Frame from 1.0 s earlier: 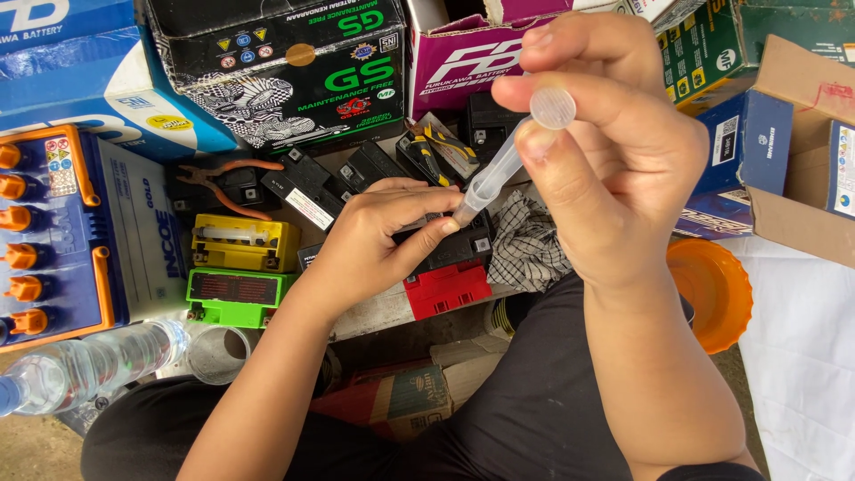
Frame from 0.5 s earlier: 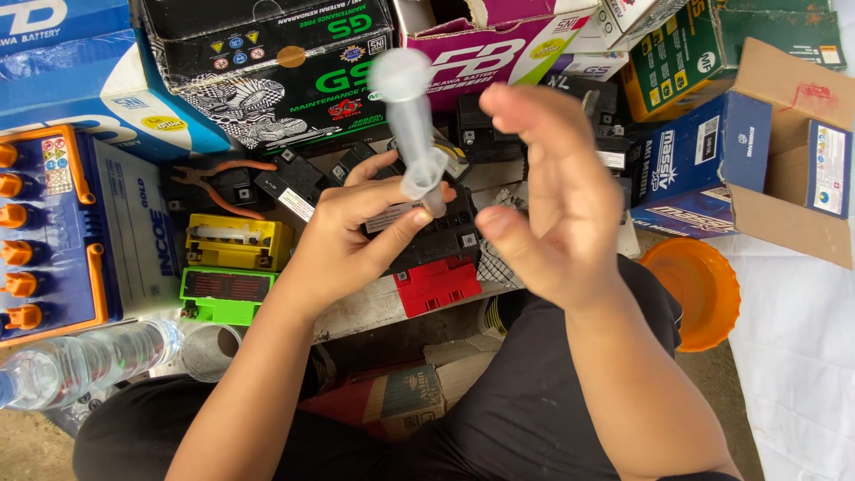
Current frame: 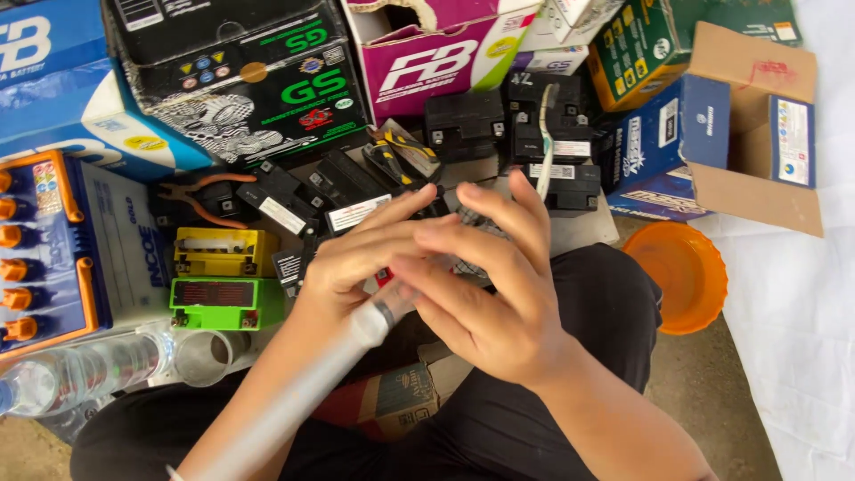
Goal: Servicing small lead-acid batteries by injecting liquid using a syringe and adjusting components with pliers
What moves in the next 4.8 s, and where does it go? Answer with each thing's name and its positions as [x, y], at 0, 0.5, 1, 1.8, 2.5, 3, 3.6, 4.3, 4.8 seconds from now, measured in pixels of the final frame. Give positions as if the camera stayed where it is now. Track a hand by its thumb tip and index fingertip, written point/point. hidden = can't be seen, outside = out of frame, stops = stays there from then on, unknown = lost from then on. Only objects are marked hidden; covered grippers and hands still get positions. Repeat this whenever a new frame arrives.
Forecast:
clear plastic syringe with needle: [354, 337] [572, 355] [663, 348] [702, 325] [712, 327] [708, 324] [705, 324] [700, 324] [694, 325]
left hand: [422, 285]/[442, 247] [525, 347]/[583, 327] [692, 384]/[676, 313] [733, 393]/[722, 286] [764, 372]/[716, 286] [755, 366]/[707, 290] [738, 368]/[706, 304] [730, 368]/[706, 307] [714, 367]/[696, 308]
right hand: [406, 275]/[398, 256] [590, 329]/[596, 323] [631, 336]/[664, 325] [653, 330]/[702, 308] [653, 342]/[704, 327] [661, 334]/[692, 309] [664, 334]/[688, 310] [659, 333]/[681, 311] [656, 336]/[679, 313]

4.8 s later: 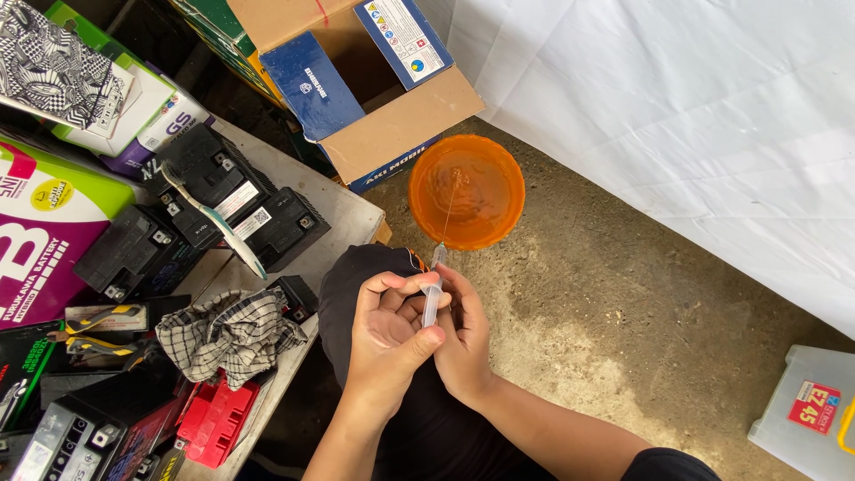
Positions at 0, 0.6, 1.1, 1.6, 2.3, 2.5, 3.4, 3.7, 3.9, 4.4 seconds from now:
left hand: [438, 340]/[401, 286] [442, 335]/[403, 291] [445, 335]/[404, 294] [446, 332]/[403, 296] [447, 331]/[404, 300] [448, 331]/[403, 301] [448, 329]/[403, 304] [447, 328]/[401, 305] [446, 326]/[399, 306] [439, 324]/[394, 310]
right hand: [434, 306]/[436, 270] [429, 311]/[438, 271] [420, 316]/[439, 273] [424, 314]/[438, 274] [424, 315]/[439, 277] [426, 313]/[438, 278] [429, 310]/[438, 281] [430, 311]/[440, 282] [429, 313]/[440, 284] [428, 315]/[437, 290]

